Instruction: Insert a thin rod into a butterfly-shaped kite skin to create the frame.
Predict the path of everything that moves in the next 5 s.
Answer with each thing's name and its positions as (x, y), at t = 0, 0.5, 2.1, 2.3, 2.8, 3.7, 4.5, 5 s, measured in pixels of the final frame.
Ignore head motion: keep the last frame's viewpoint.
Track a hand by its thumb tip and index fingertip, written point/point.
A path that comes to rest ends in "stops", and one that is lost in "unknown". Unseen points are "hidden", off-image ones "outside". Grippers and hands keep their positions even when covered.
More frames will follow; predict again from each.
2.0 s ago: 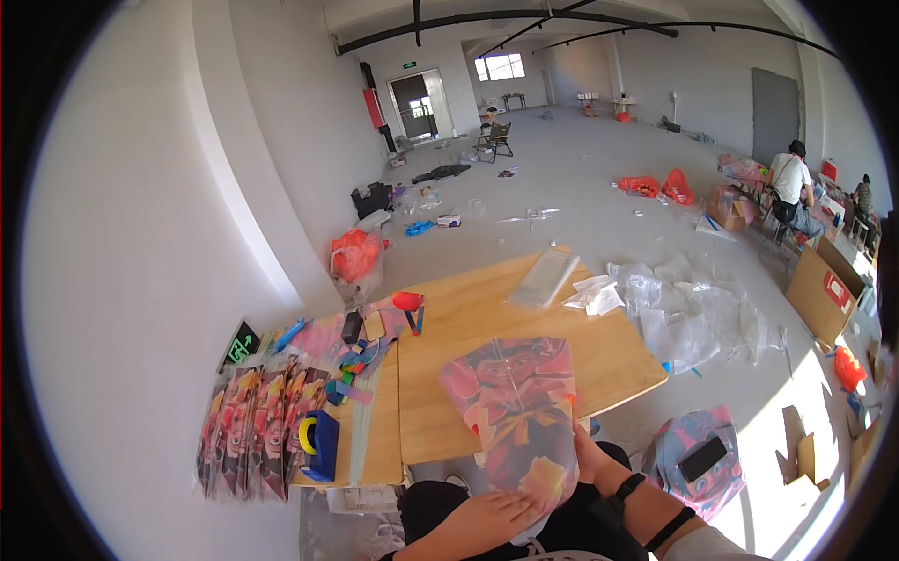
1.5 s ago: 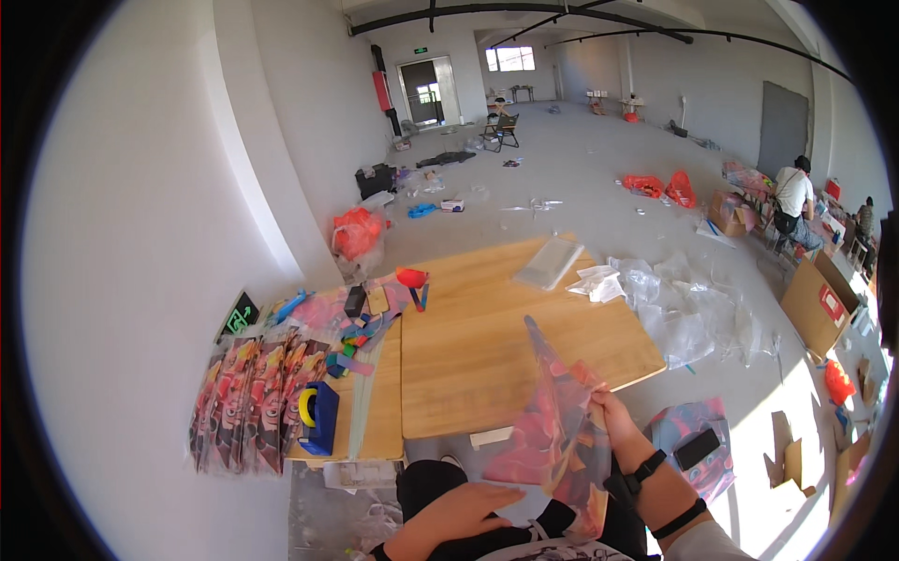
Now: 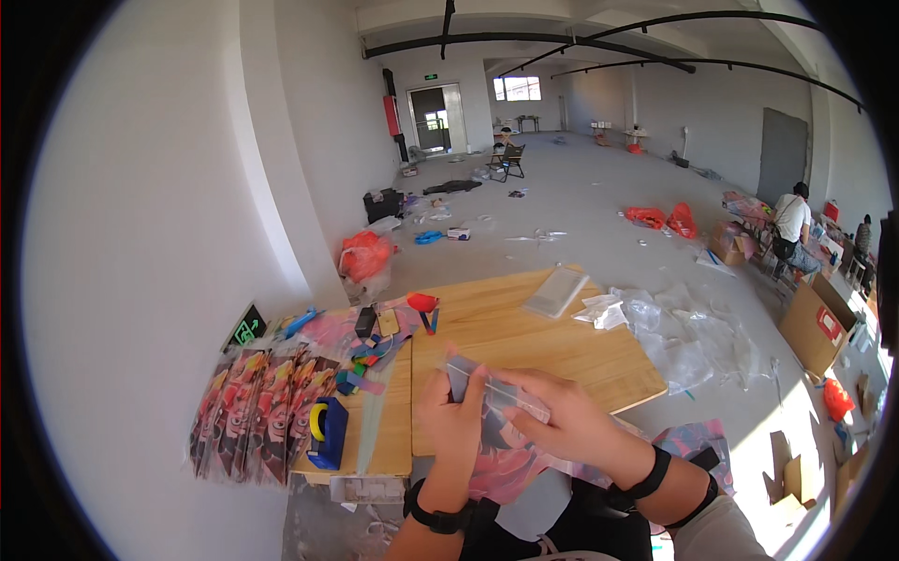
pink cartoon-printed kite skin: (506, 442) (542, 447) (549, 490) (550, 488) (551, 491) (558, 492) (563, 495) (562, 487)
thin white rod: (485, 388) hidden (556, 465) (558, 465) (556, 467) (562, 471) (564, 474) (567, 466)
left hand: (475, 373)/(466, 364) (500, 387)/(488, 365) (512, 414)/(510, 421) (513, 418)/(509, 422) (512, 427)/(509, 423) (508, 428)/(501, 427) (514, 422)/(509, 426) (514, 423)/(512, 421)
right hand: (517, 413)/(505, 374) (508, 394)/(504, 379) (533, 440)/(534, 436) (534, 440)/(532, 435) (531, 443)/(528, 438) (530, 446)/(530, 443) (531, 449)/(527, 443) (537, 441)/(535, 438)

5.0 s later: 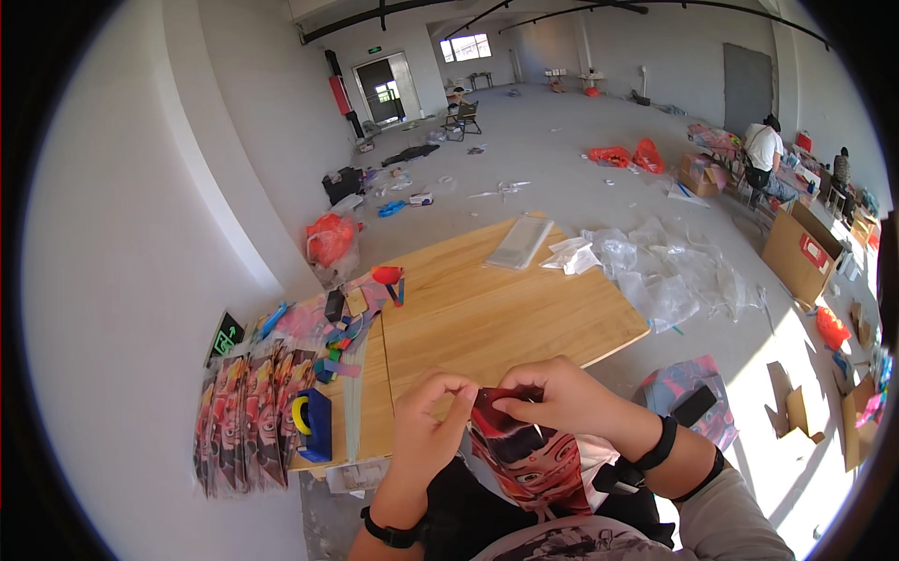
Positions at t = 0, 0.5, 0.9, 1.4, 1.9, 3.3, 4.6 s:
pink cartoon-printed kite skin: (535, 456) (542, 445) (522, 372) (491, 428) (479, 397) (508, 363) (494, 349)
thin white rod: (538, 432) (491, 343) (482, 366) (468, 398) (441, 348) (489, 353) (486, 338)
left hand: (471, 392)/(470, 389) (519, 401)/(501, 368) (463, 360)/(467, 348) (463, 380)/(485, 363) (416, 290)/(442, 292) (449, 341)/(423, 346) (392, 390)/(386, 381)
right hand: (501, 409)/(500, 405) (515, 362)/(507, 355) (497, 436)/(471, 408) (551, 417)/(515, 343) (567, 409)/(533, 410) (595, 362)/(593, 340) (591, 346)/(586, 325)

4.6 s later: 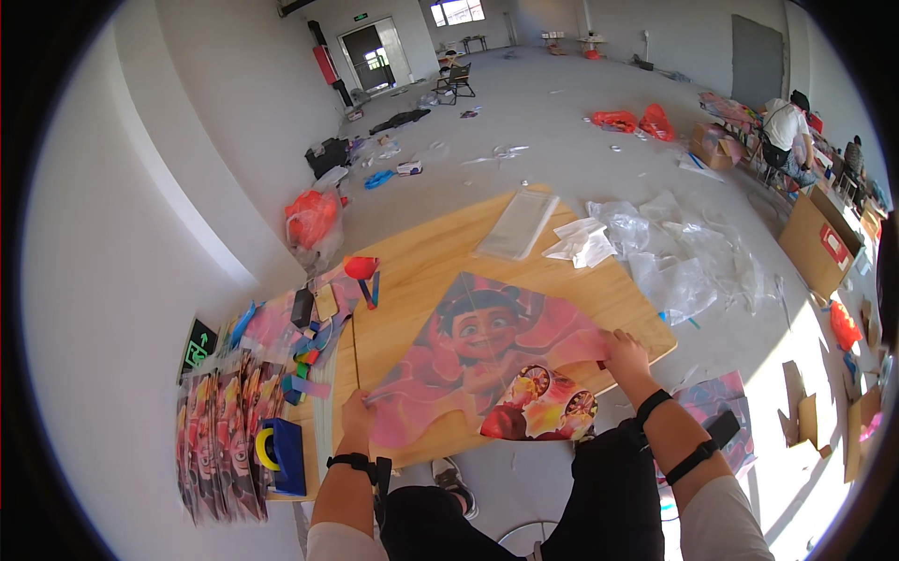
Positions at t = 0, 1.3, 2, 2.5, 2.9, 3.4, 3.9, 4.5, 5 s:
thin white rod: hidden hidden hidden hidden hidden hidden hidden (329, 458) (318, 507)
left hand: (371, 407)/(364, 397) (473, 448)/(480, 450) (507, 416)/(496, 386) (510, 404)/(499, 377) (501, 402)/(494, 377) (384, 458)/(376, 449) (333, 484)/(331, 487) (331, 479)/(330, 481) (327, 560)/(330, 558)
right hand: (605, 360)/(600, 334) (604, 394)/(601, 379) (598, 387)/(591, 376) (617, 441)/(609, 439) (610, 436)/(603, 437) (599, 431)/(590, 428) (606, 430)/(599, 429) (603, 433)/(598, 431) (598, 443)/(596, 439)

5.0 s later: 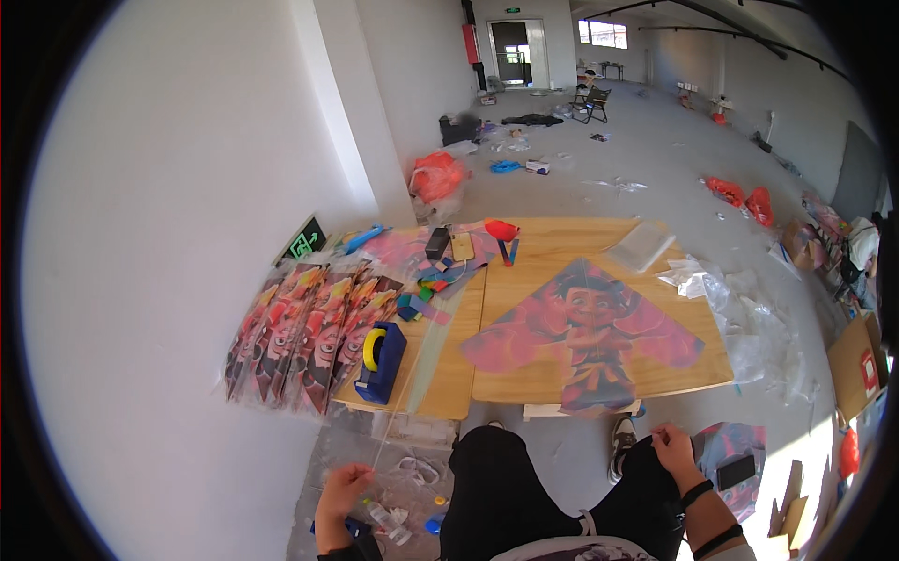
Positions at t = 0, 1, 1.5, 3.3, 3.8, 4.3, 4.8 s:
thin white rod: (392, 418) hidden hidden (606, 324) stops
left hand: (373, 473)/(376, 472) (425, 436)/(425, 432) (436, 421)/(425, 421) (605, 329)/(599, 335) (598, 351)/(601, 331) stops

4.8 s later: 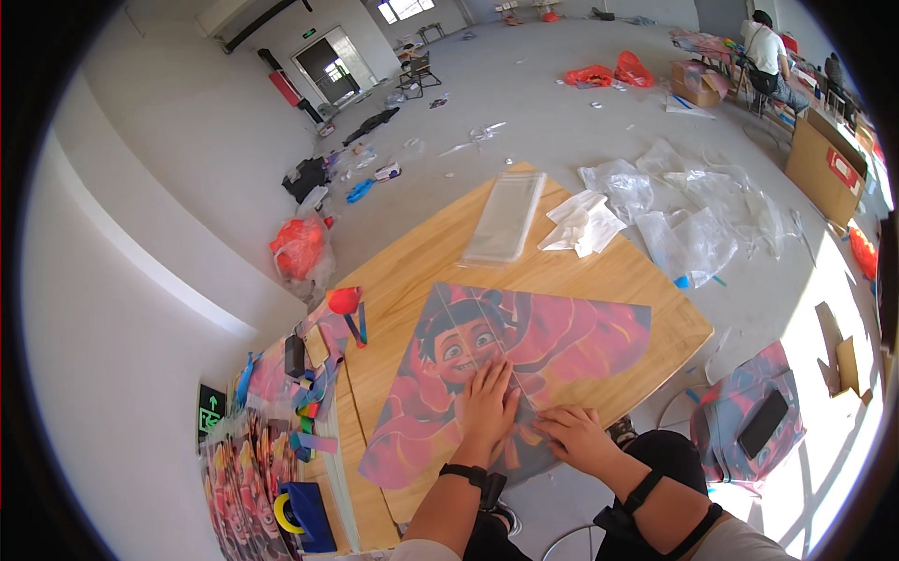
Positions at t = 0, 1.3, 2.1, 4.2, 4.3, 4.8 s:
piece of clear tape: hidden hidden hidden hidden (316, 525) outside
left hand: (515, 391)/(509, 363) (494, 390)/(483, 365) (302, 533)/(297, 531) (321, 533)/(321, 532) (321, 534)/(322, 532) outside
right hand: (553, 447)/(537, 427) (576, 414)/(564, 413) (637, 455)/(626, 456) (632, 476)/(620, 482) (635, 478)/(622, 484) (594, 500)/(585, 498)

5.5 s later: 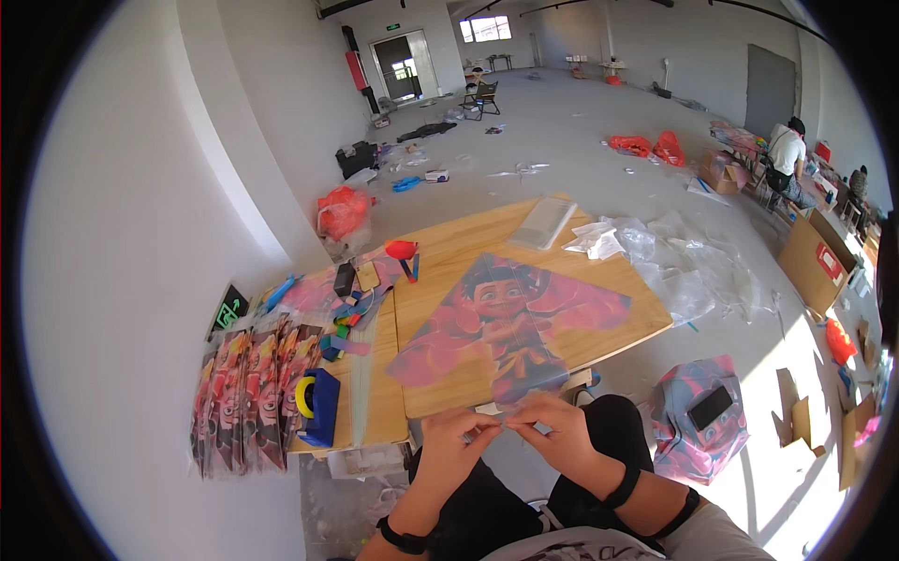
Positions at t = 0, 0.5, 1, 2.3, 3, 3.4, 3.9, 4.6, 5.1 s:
piece of clear tape: (503, 422) (540, 369) (535, 307) (522, 305) (525, 306) (522, 312) hidden hidden hidden
left hand: (502, 433)/(498, 427) (531, 372)/(522, 362) (526, 315)/(521, 314) (517, 314)/(502, 299) (512, 316)/(505, 301) (522, 332)/(523, 315) (519, 333)/(517, 316) (514, 335)/(518, 315) (498, 336)/(504, 326)
right hand: (515, 427)/(513, 418) (554, 369)/(555, 359) (546, 306)/(550, 303) (533, 310)/(535, 297) (539, 311)/(542, 299) (526, 323)/(521, 310) (529, 331)/(528, 311) (553, 322)/(553, 297) (563, 315)/(563, 295)

